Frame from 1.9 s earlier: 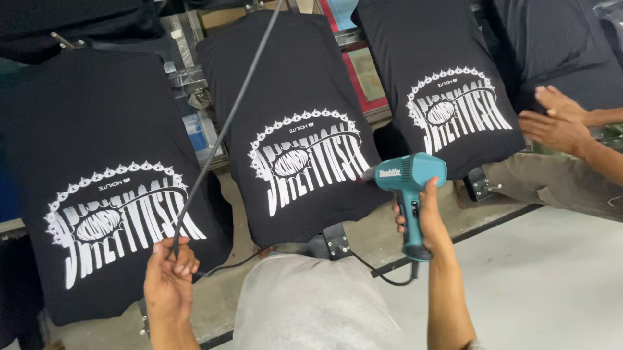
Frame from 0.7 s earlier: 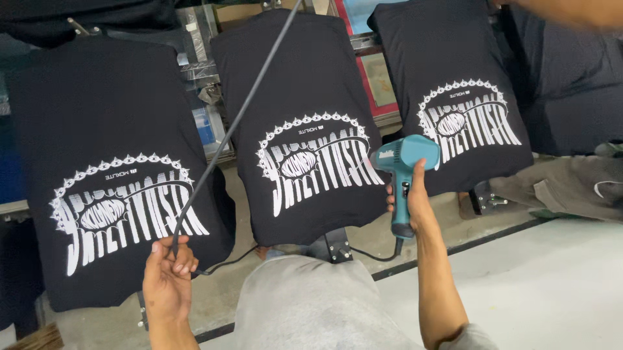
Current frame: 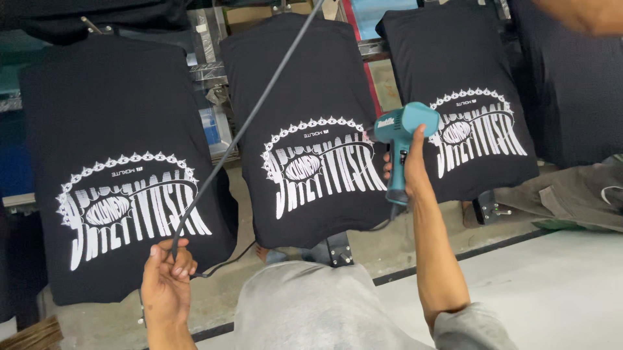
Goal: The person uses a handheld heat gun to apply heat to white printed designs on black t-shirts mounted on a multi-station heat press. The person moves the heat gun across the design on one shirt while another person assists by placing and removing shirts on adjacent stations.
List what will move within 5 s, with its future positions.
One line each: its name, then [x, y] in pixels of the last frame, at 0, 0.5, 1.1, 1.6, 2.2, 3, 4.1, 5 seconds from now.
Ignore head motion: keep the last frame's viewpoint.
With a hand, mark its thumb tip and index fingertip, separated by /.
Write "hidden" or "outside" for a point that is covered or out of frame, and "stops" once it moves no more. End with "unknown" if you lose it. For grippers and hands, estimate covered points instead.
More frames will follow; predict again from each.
teal heat gun: [401, 137] [400, 139] [404, 157] [404, 173] [414, 192] [411, 195] [401, 145] [391, 156]
right hand: [426, 131]/[387, 153] [426, 133]/[387, 157] [426, 153]/[390, 173] [428, 168]/[391, 189] [438, 189]/[399, 209] [439, 195]/[397, 210] [424, 141]/[388, 166] [414, 150]/[378, 172]

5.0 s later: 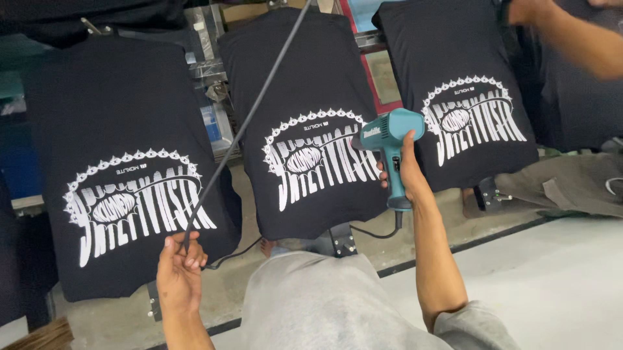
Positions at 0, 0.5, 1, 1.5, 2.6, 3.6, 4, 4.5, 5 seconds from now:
teal heat gun: [391, 143] [397, 171] [408, 184] [408, 179] [385, 122] [383, 145] [385, 155] [392, 164] [393, 179]
black power cord: [227, 156] [228, 157] [228, 164] [232, 159] [233, 152] [227, 161] [221, 167] stops
left hand: [170, 245]/[197, 242] [177, 241]/[201, 239] [179, 243]/[203, 241] [181, 236]/[206, 237] [175, 242]/[199, 239] [169, 250]/[192, 246] [168, 252]/[191, 248] stops
right hand: [413, 136]/[379, 160] [419, 167]/[387, 190] [430, 181]/[396, 210] [431, 176]/[395, 206] [406, 114]/[373, 145] [402, 140]/[374, 164] [401, 149]/[375, 177] [409, 160]/[381, 181] [414, 177]/[378, 198]

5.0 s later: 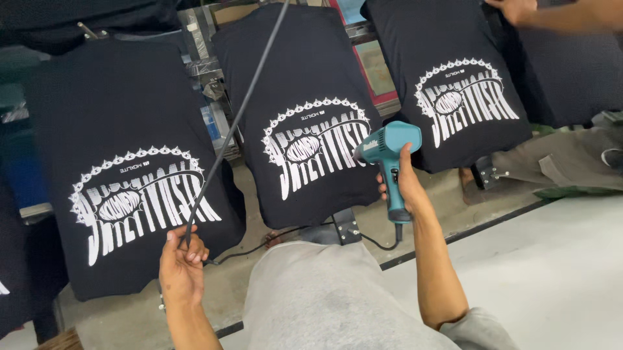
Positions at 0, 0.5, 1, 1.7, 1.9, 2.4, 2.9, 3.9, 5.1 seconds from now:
teal heat gun: [390, 155] [390, 159] [387, 159] [378, 125] [374, 106] [360, 114] [361, 138] [369, 167] [354, 114]
black power cord: [221, 153] [220, 153] [218, 151] [217, 146] [218, 142] [217, 151] [222, 164] [206, 180] [198, 151]
left hand: [172, 239]/[195, 235] [171, 238]/[194, 235] [170, 235]/[192, 232] [167, 233]/[190, 230] [164, 235]/[189, 231] [163, 242]/[188, 237] [171, 250]/[197, 243] [166, 260]/[191, 255] [149, 228]/[180, 228]
right hand: [410, 149]/[378, 175] [412, 154]/[380, 180] [406, 151]/[377, 183] [392, 117]/[368, 148] [390, 98]/[365, 129] [374, 104]/[348, 130] [379, 127]/[354, 159] [384, 154]/[359, 189] [370, 106]/[345, 138]

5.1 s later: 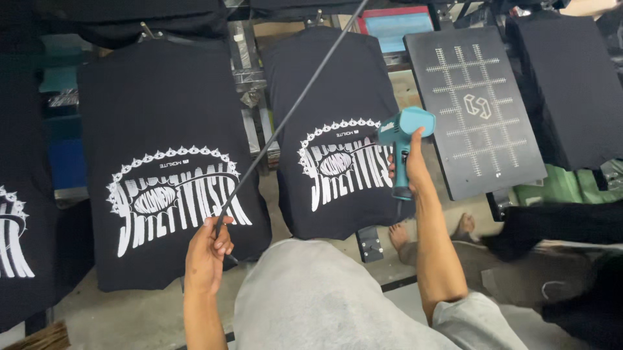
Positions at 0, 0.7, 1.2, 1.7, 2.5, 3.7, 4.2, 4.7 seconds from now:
teal heat gun: [405, 138] [406, 164] [411, 178] [407, 183] [396, 140] [389, 165] [394, 177] [395, 179]
right hand: [423, 133]/[392, 159] [424, 157]/[391, 177] [430, 171]/[397, 199] [428, 177]/[394, 201] [417, 136]/[383, 159] [409, 158]/[379, 185] [414, 167]/[384, 202] [414, 169]/[382, 207]

